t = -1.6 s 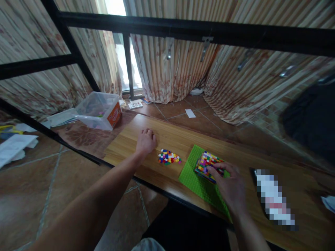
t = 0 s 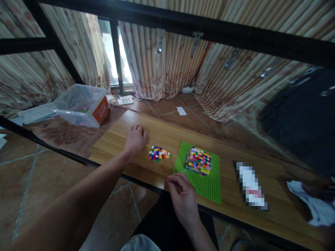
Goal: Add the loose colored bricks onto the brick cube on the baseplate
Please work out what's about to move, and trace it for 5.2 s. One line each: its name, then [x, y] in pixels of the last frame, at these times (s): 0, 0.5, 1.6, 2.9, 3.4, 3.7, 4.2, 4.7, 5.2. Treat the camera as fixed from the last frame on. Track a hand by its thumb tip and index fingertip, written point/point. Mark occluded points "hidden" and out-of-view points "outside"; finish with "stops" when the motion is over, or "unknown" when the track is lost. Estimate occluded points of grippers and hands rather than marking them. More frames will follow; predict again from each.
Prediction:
small red brick: [168, 179] [201, 169] [199, 165] hidden hidden hidden hidden hidden hidden
right hand: [171, 181]/[166, 180] [205, 170]/[200, 168] [201, 166]/[200, 165] outside/[93, 217] unknown

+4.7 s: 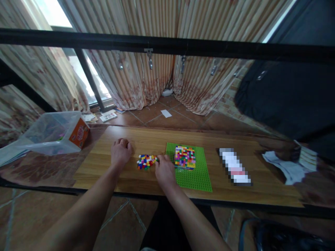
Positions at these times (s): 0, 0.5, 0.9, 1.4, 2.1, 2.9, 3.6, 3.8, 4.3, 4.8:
small dark brick: [157, 160] [155, 160] [161, 175] [185, 164] [181, 162] [184, 160] [184, 160] [184, 160] hidden hidden
right hand: [159, 162]/[155, 161] [157, 162]/[153, 163] [163, 178]/[158, 176] [187, 167]/[183, 164] [184, 164]/[178, 162] [186, 162]/[184, 160] [185, 161]/[185, 159] [184, 161]/[184, 158] [190, 166]/[193, 159] [173, 162]/[192, 149]

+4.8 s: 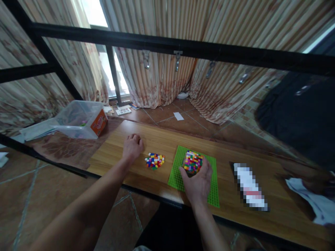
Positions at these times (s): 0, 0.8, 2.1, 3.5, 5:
small yellow brick: hidden hidden hidden [162, 157] [197, 172]
right hand: [183, 167]/[205, 156] [170, 162]/[160, 156] [165, 169]/[159, 169] [162, 158]/[159, 156] [199, 174]/[196, 172]

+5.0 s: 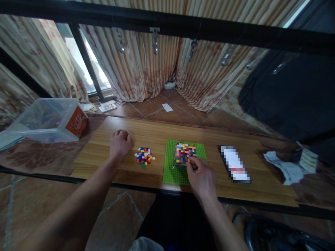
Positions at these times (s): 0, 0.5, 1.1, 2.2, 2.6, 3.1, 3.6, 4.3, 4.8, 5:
small orange brick: [157, 159] [157, 159] [157, 159] [157, 159] [157, 159] [157, 159] [155, 160] [159, 164] [180, 171] [190, 166]
right hand: [189, 161]/[187, 160] [189, 162]/[187, 161] [190, 165]/[186, 160] [199, 164]/[198, 158] [192, 156]/[198, 150] [191, 156]/[195, 150] [158, 167]/[154, 162] [160, 166]/[156, 168] [181, 176]/[179, 173] [191, 170]/[188, 166]

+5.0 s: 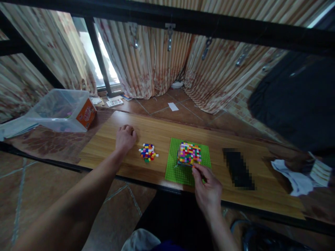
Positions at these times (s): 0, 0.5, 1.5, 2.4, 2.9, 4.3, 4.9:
small orange brick: [193, 166] [189, 161] [191, 161] [190, 160] [190, 160] hidden hidden
small white brick: [157, 155] [157, 155] [157, 155] [157, 155] [157, 155] [157, 156] [168, 168]
right hand: [194, 169]/[192, 165] [191, 163]/[190, 161] [192, 163]/[192, 160] [192, 163]/[189, 161] [192, 162]/[192, 160] [159, 158]/[155, 154] [169, 170]/[166, 169]

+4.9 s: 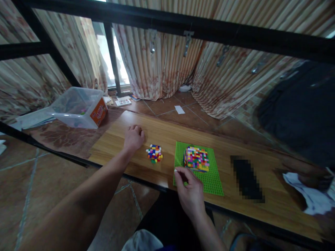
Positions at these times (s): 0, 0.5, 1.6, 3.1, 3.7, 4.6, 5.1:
small white brick: [175, 171] [207, 166] [203, 163] hidden hidden hidden hidden
small green brick: [153, 162] [153, 162] [153, 162] [151, 162] [185, 171] [202, 168] hidden
right hand: [177, 173]/[173, 171] [209, 168]/[206, 166] [203, 165]/[205, 160] [152, 163]/[150, 162] [187, 179]/[184, 173] [203, 169]/[204, 168] [212, 168]/[211, 166]

